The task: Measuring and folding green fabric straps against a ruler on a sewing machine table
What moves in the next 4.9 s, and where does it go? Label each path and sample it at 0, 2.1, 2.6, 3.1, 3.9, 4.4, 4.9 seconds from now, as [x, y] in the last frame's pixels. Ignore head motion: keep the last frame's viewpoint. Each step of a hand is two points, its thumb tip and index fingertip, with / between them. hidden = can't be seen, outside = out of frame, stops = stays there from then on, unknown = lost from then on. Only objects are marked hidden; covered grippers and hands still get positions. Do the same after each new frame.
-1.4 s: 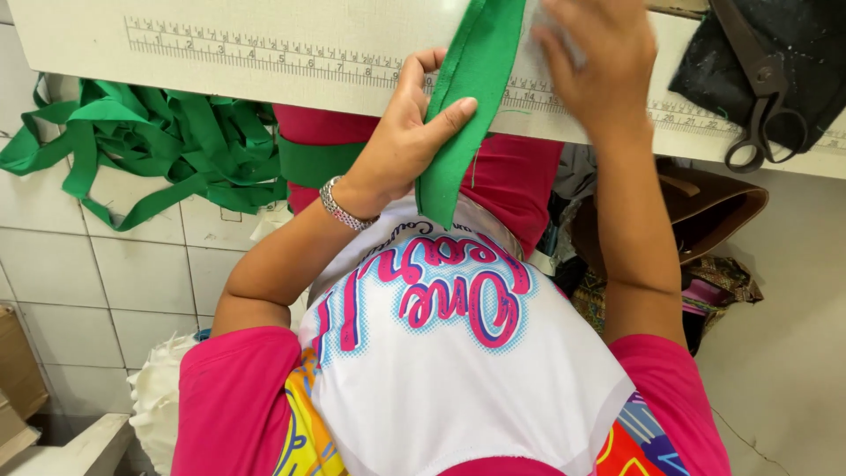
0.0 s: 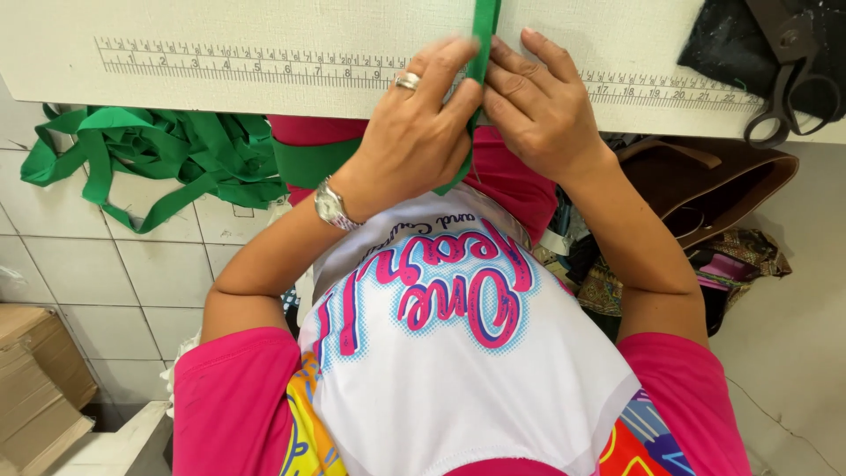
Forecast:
short green fabric strap: [481, 59] [475, 38] [466, 24] [470, 20] [473, 46] [475, 61] [471, 67]
black scissors: [792, 48] [792, 48] [792, 48] [792, 48] [792, 48] [715, 41] [634, 34]
right hand: [483, 86]/[478, 85] outside outside outside [683, 11]/outside [724, 1]/outside [660, 62]/[634, 8]

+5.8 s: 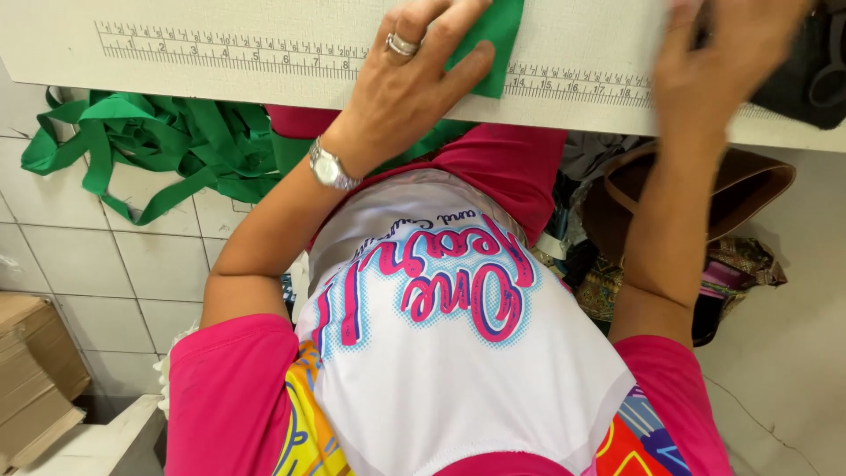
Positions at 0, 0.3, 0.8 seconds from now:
short green fabric strap: [494, 40] [513, 38] [489, 23]
left hand: [472, 51]/[478, 59] [491, 52]/[493, 57] [482, 52]/[483, 52]

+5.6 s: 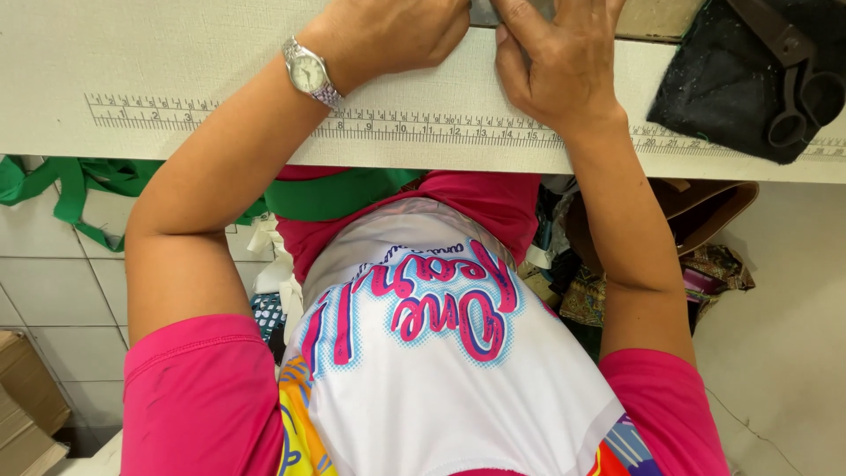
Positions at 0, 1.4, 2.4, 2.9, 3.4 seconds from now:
left hand: [456, 2]/[436, 22] [415, 40]/[416, 68] unknown

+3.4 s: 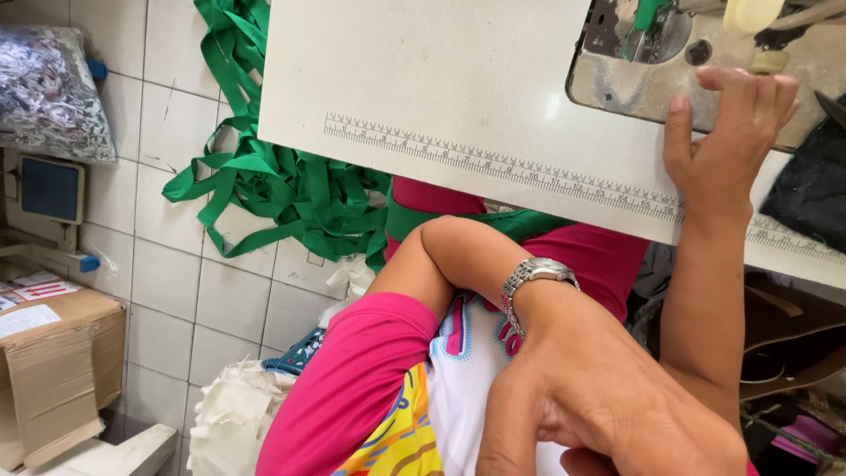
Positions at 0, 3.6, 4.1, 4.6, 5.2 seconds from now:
long green fabric strap: [502, 225] [518, 259] [620, 355] [630, 292] [630, 302]
left hand: outside [444, 226]/[432, 215] [660, 360]/[665, 342] [608, 276]/[590, 279] [602, 281]/[593, 277]

